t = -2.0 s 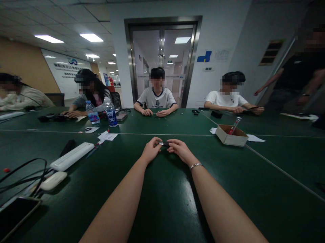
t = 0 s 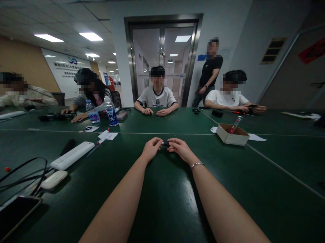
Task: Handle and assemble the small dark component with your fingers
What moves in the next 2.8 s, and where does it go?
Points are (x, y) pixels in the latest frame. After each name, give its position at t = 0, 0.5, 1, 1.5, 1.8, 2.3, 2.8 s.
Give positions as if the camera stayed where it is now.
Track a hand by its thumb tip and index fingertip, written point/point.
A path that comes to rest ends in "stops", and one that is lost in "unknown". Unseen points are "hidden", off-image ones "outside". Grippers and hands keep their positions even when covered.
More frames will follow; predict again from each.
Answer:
left hand: (162, 142)/(163, 142) (162, 142)/(163, 143) (162, 141)/(162, 141) (163, 141)/(161, 147) (162, 140)/(160, 148) stops
right hand: (168, 143)/(168, 141) (168, 144)/(168, 141) (164, 150)/(163, 145) (168, 145)/(166, 141) stops

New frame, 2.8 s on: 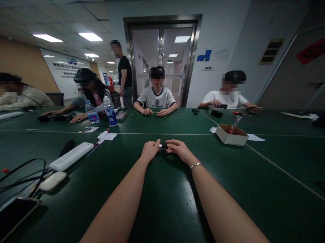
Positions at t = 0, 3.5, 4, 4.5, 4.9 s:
left hand: (160, 139)/(159, 150) (165, 150)/(165, 146) (166, 150)/(165, 146) (165, 147)/(164, 143) (162, 139)/(159, 140)

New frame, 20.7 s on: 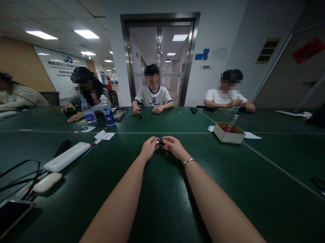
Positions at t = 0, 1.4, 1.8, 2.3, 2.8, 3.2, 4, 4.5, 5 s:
left hand: (157, 140)/(160, 141) (158, 137)/(157, 142) (157, 138)/(158, 143) (158, 137)/(158, 144) (157, 137)/(157, 147) (158, 138)/(160, 140) stops

